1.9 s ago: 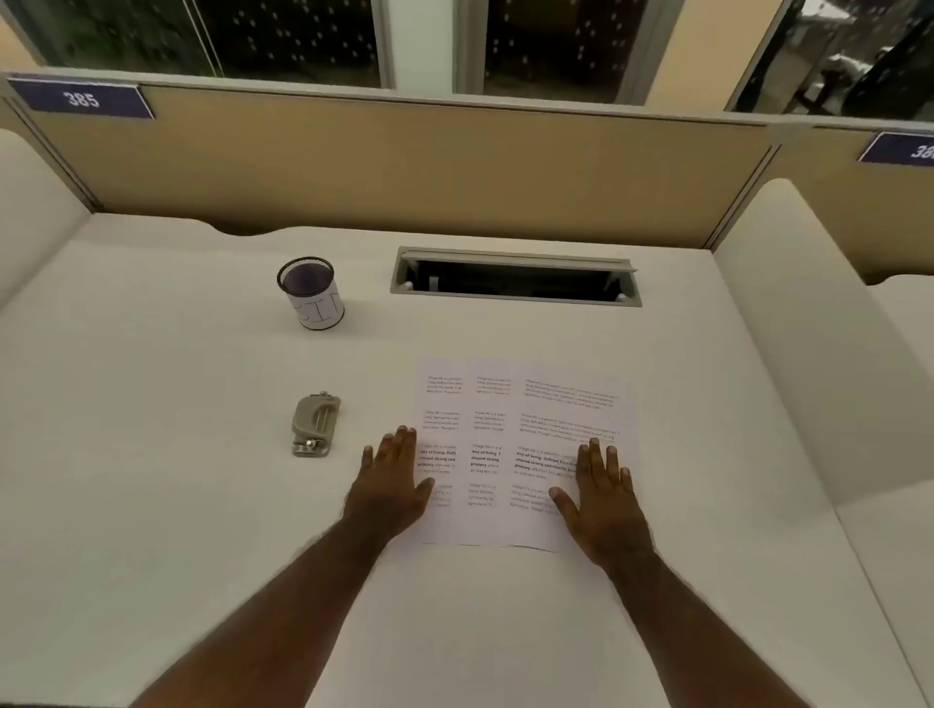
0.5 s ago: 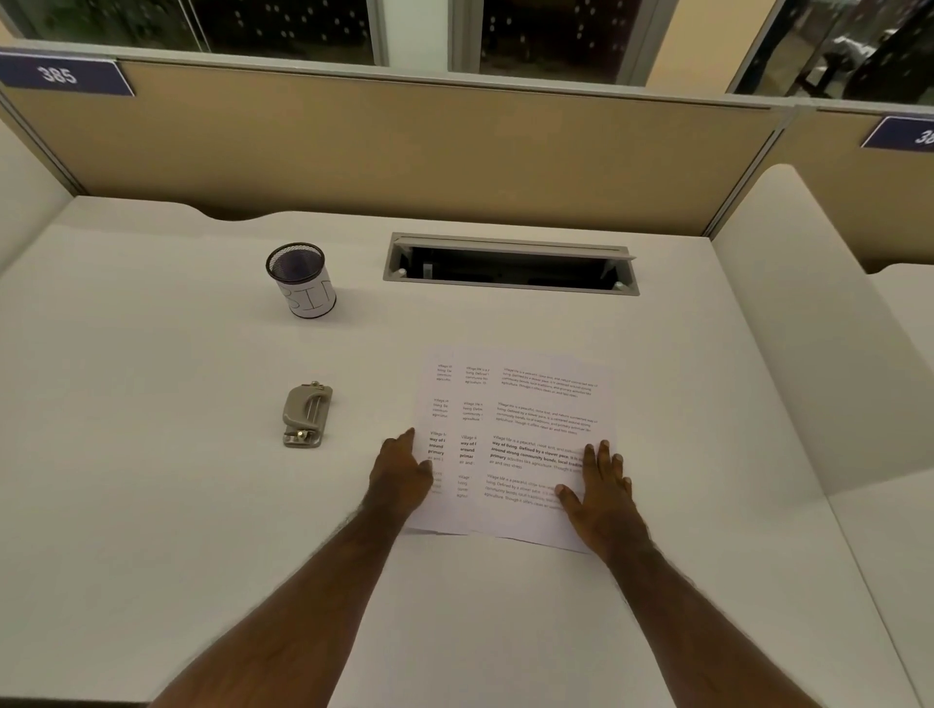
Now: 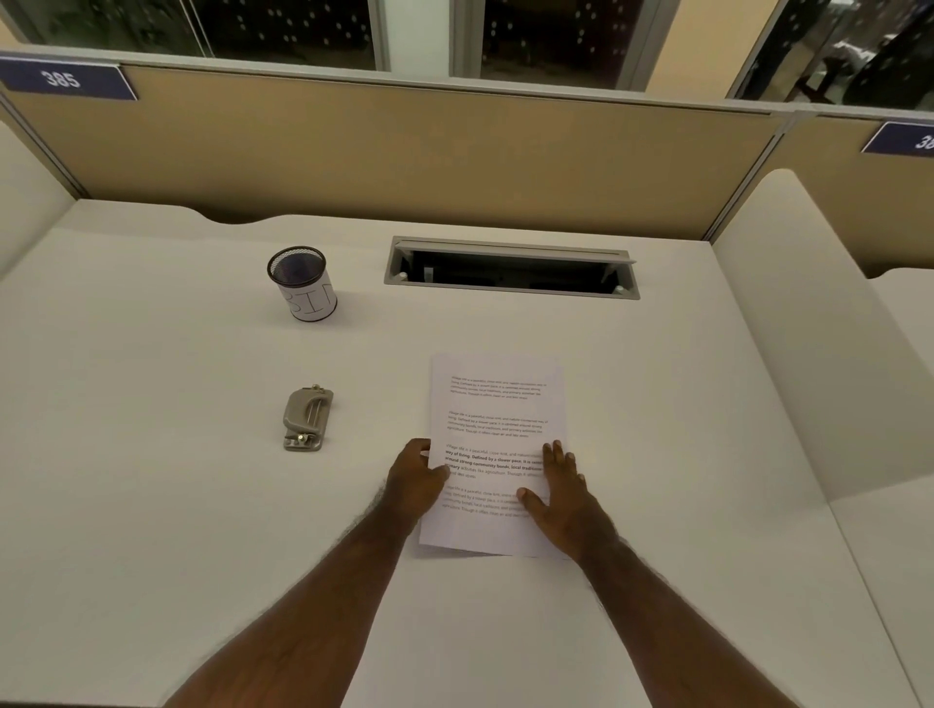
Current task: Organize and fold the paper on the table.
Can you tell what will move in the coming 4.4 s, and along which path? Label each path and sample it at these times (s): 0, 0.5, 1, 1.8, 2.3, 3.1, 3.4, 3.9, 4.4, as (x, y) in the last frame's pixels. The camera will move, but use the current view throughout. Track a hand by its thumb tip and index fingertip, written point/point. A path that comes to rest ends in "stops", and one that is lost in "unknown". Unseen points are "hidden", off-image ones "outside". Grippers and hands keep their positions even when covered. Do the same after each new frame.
stack of printed paper sheets: (496, 454) (505, 471) (502, 376) (504, 396) (475, 396) (491, 377) (491, 408) (476, 395) (518, 406)
left hand: (444, 469)/(438, 449) (447, 496)/(457, 464) (453, 367)/(448, 335) (464, 384)/(468, 369) (447, 405)/(444, 381) (401, 361)/(404, 344) (403, 396)/(408, 382) (397, 396)/(403, 384) (408, 419)/(424, 410)
right hand: (523, 490)/(550, 445) (554, 465)/(548, 459) (562, 406)/(554, 391) (538, 409)/(542, 398) (549, 438)/(550, 417) (590, 400)/(584, 381) (573, 424)/(570, 409) (571, 422)/(603, 407) (557, 431)/(558, 402)

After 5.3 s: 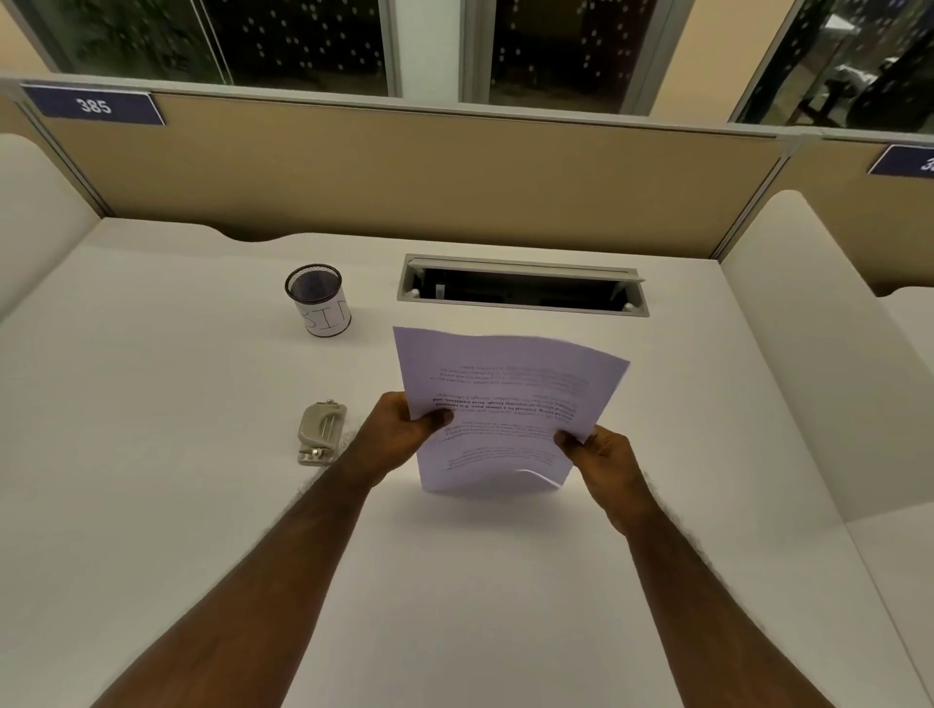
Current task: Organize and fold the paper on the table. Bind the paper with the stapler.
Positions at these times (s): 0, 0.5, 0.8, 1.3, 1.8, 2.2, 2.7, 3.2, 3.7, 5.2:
stack of printed paper sheets: (504, 412) (500, 437) (509, 400) (494, 436) (482, 415) (490, 449) (490, 449) (487, 451) stops
metal hole punch: (321, 434) (321, 434) (321, 434) (321, 434) (321, 434) (321, 434) (321, 434) (340, 426) (392, 429) (413, 433)
left hand: (451, 407)/(457, 393) (433, 442)/(437, 426) (394, 397)/(404, 389) (409, 446)/(414, 422) (413, 432)/(417, 417) (456, 500)/(454, 478) (306, 420)/(295, 418) (338, 421)/(336, 428) (387, 425)/(383, 431) (415, 436)/(409, 436)
right hand: (555, 431)/(549, 413) (552, 476)/(550, 459) (585, 442)/(581, 422) (566, 452)/(567, 439) (580, 426)/(618, 414) (541, 456)/(537, 439) (536, 446)/(534, 443) (532, 448)/(530, 446) stops

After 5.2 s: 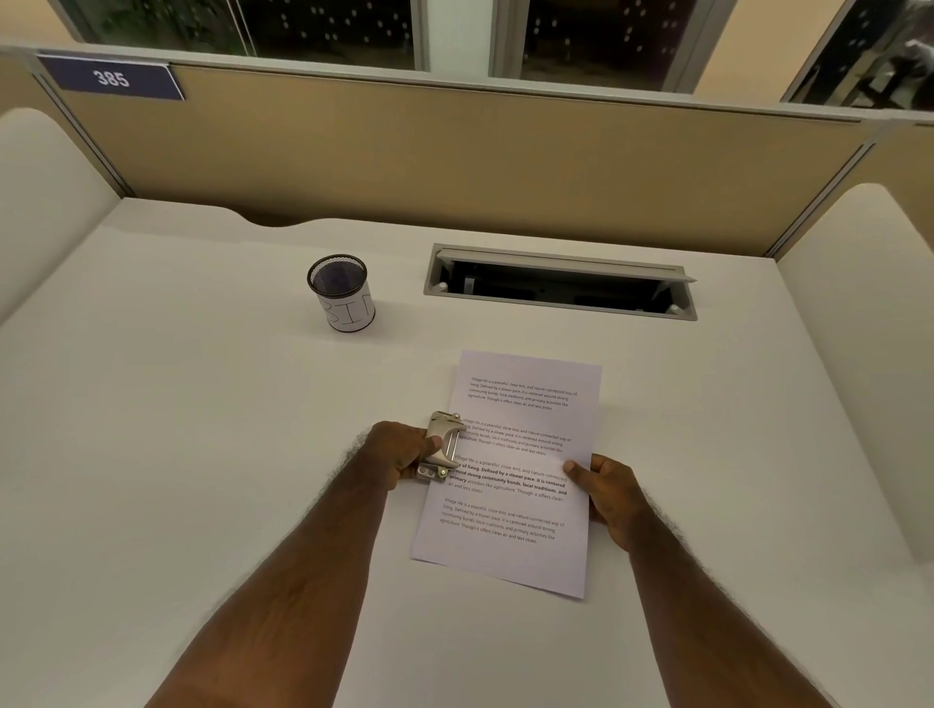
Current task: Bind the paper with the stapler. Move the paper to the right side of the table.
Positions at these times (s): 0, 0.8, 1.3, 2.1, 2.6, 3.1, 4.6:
stack of printed paper sheets: (514, 467) (518, 469) (521, 472) (591, 369) (577, 388) (669, 397) (674, 443)
metal hole punch: (441, 445) (382, 425) (361, 439) stops
left hand: (442, 445)/(435, 444) (375, 418)/(368, 437) (349, 433)/(340, 436) (507, 376)/(517, 361) (492, 400)/(504, 387) (585, 398)/(584, 378) (583, 413)/(583, 384)
right hand: (565, 465)/(562, 462) (570, 470)/(567, 466) (572, 471)/(568, 465) (658, 398)/(655, 392) (640, 416)/(637, 404) (729, 414)/(743, 389) (673, 440)/(675, 410)

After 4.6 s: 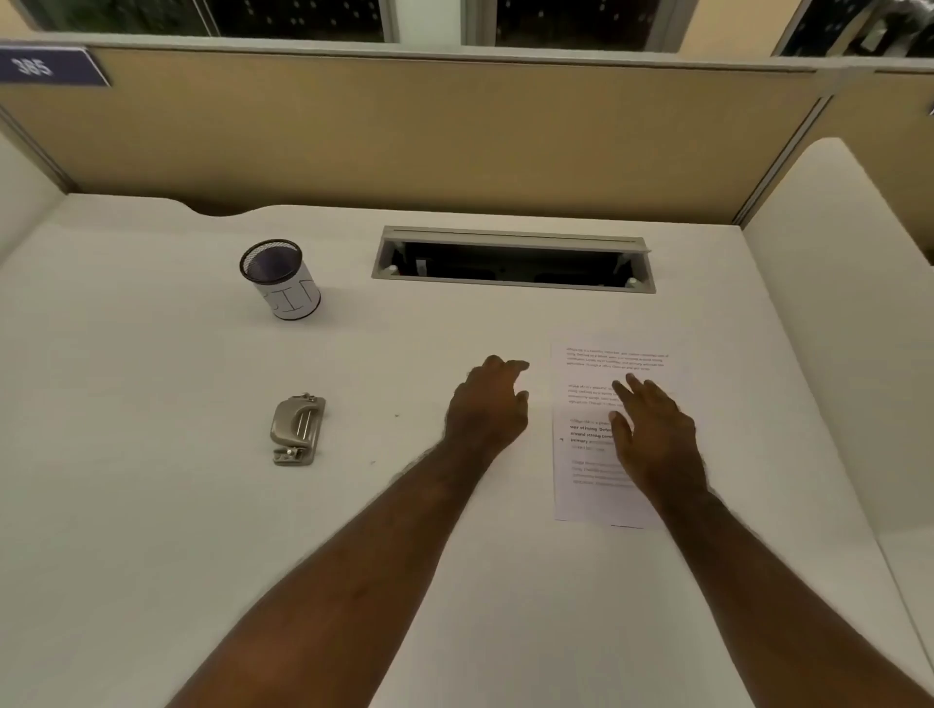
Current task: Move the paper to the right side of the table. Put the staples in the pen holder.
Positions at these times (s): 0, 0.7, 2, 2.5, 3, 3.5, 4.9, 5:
left hand: (521, 392)/(523, 361) (322, 474)/(371, 448) (337, 482)/(345, 484) (314, 491)/(325, 497) (250, 374)/(266, 378) (236, 253)/(245, 261) (240, 344)/(239, 314) (244, 384)/(240, 351)
right hand: (618, 416)/(621, 385) (411, 430)/(395, 403) (391, 456)/(386, 454) (388, 448)/(391, 454) (387, 365)/(381, 381) (292, 257)/(303, 276) (351, 319)/(348, 312) (387, 375)/(383, 367)

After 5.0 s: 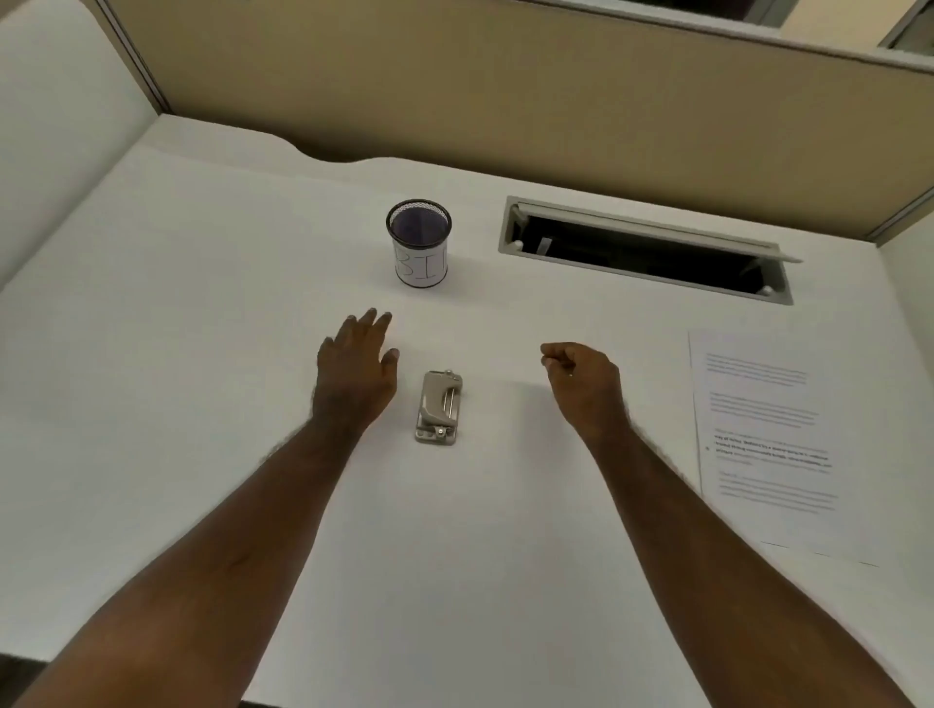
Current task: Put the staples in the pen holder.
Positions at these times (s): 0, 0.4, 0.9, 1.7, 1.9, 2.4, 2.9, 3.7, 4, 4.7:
left hand: (389, 354)/(383, 318) (379, 415)/(371, 383) stops
right hand: (552, 365)/(542, 354) (553, 472)/(541, 452) (516, 463)/(515, 447) (503, 478)/(499, 475) (504, 524)/(503, 509) (529, 456)/(531, 472) (509, 466)/(509, 477) (497, 463)/(492, 455) (493, 462)/(490, 458) (538, 348)/(531, 359)

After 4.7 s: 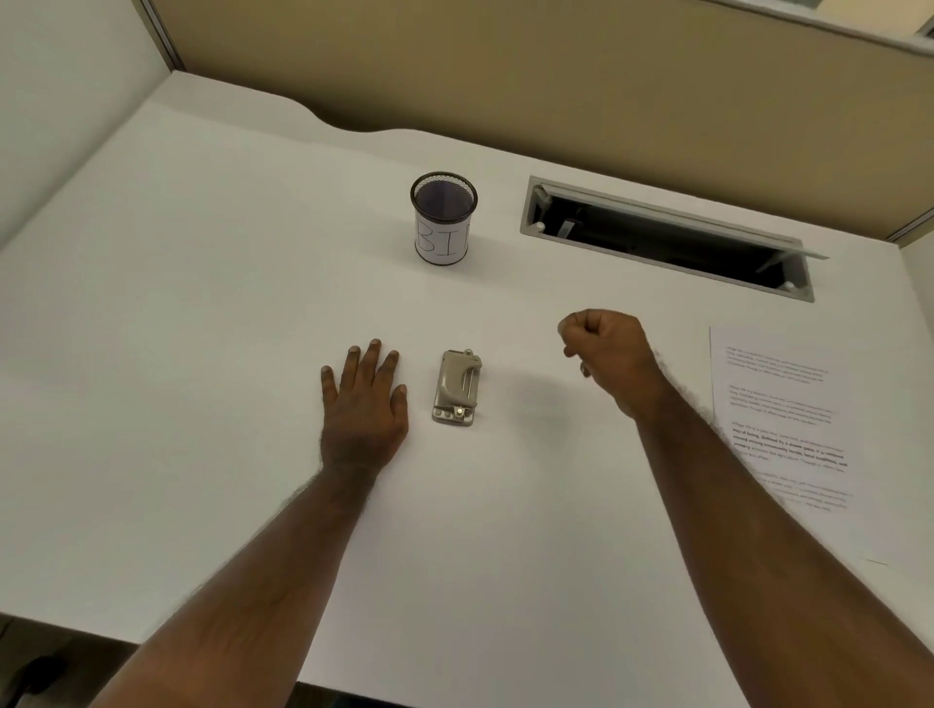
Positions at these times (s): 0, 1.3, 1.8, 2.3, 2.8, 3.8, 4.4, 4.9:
right hand: (566, 329)/(560, 340) (454, 176)/(447, 180) (514, 204)/(506, 204) (541, 459)/(540, 450) (552, 448)/(545, 448) (489, 178)/(490, 200) (471, 172)/(455, 176) (553, 358)/(546, 334)

